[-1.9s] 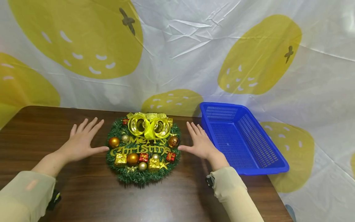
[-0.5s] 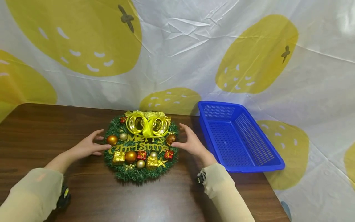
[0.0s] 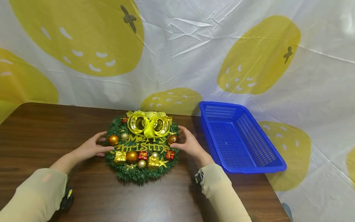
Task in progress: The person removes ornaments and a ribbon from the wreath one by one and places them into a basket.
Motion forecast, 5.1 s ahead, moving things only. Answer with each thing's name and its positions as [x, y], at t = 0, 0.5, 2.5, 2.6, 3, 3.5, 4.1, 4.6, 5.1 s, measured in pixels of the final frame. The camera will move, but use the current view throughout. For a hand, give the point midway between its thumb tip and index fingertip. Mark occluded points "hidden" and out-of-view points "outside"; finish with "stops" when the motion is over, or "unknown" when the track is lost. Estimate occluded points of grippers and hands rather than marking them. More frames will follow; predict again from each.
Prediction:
shiny copper ball ornament: [172, 139] [172, 140] [178, 126] [179, 124] [184, 118] [200, 110] [219, 109] [227, 116] [225, 125]
right hand: [176, 133] [175, 135] [179, 124] [180, 123] [185, 117] [198, 110] [216, 108] [224, 114] [223, 123]

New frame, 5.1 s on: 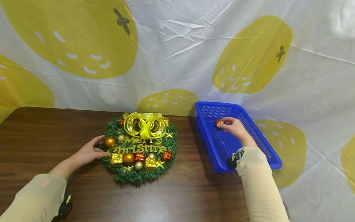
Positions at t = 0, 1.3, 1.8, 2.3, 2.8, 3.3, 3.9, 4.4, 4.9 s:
shiny copper ball ornament: [220, 124] [220, 152] stops
right hand: [219, 122] [218, 131] [208, 121] [185, 124] [168, 136] [158, 144] [152, 150] [151, 153] [153, 149]

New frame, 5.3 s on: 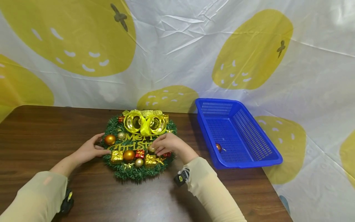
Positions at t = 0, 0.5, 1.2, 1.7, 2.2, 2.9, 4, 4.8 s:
small gold ball ornament: [151, 149] [154, 144] [160, 136] [166, 130] [173, 124] [190, 117] [222, 120] [217, 136]
right hand: [155, 143] [158, 138] [163, 131] [169, 126] [176, 120] [193, 113] [222, 116] [224, 123]

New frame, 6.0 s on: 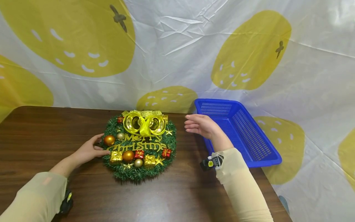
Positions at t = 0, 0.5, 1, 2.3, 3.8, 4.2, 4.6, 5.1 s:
matte orange ball ornament: [128, 156] [128, 156] [128, 156] [128, 156] [129, 149] [132, 144] [137, 140] [143, 136]
right hand: [188, 117] [172, 124] [156, 131] [133, 148] [133, 146] [136, 141] [140, 136] [146, 132]

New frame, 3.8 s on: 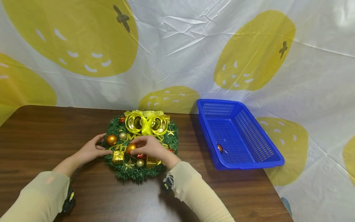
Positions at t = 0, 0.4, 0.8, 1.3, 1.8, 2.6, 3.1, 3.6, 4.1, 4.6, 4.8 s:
matte orange ball ornament: [131, 149] [134, 144] [139, 140] [145, 136] [155, 130] [171, 122] [182, 117] [194, 112] [209, 110] [219, 112] [221, 115]
right hand: [135, 146] [138, 141] [142, 136] [148, 132] [157, 126] [173, 119] [184, 114] [196, 110] [210, 108] [219, 109] [221, 111]

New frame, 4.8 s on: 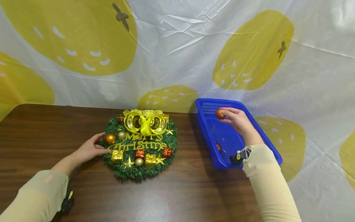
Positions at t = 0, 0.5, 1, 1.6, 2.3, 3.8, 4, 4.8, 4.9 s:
matte orange ball ornament: [220, 114] [221, 123] [214, 135] stops
right hand: [220, 111] [219, 120] [220, 123] [205, 112] [169, 124] [142, 157] stops

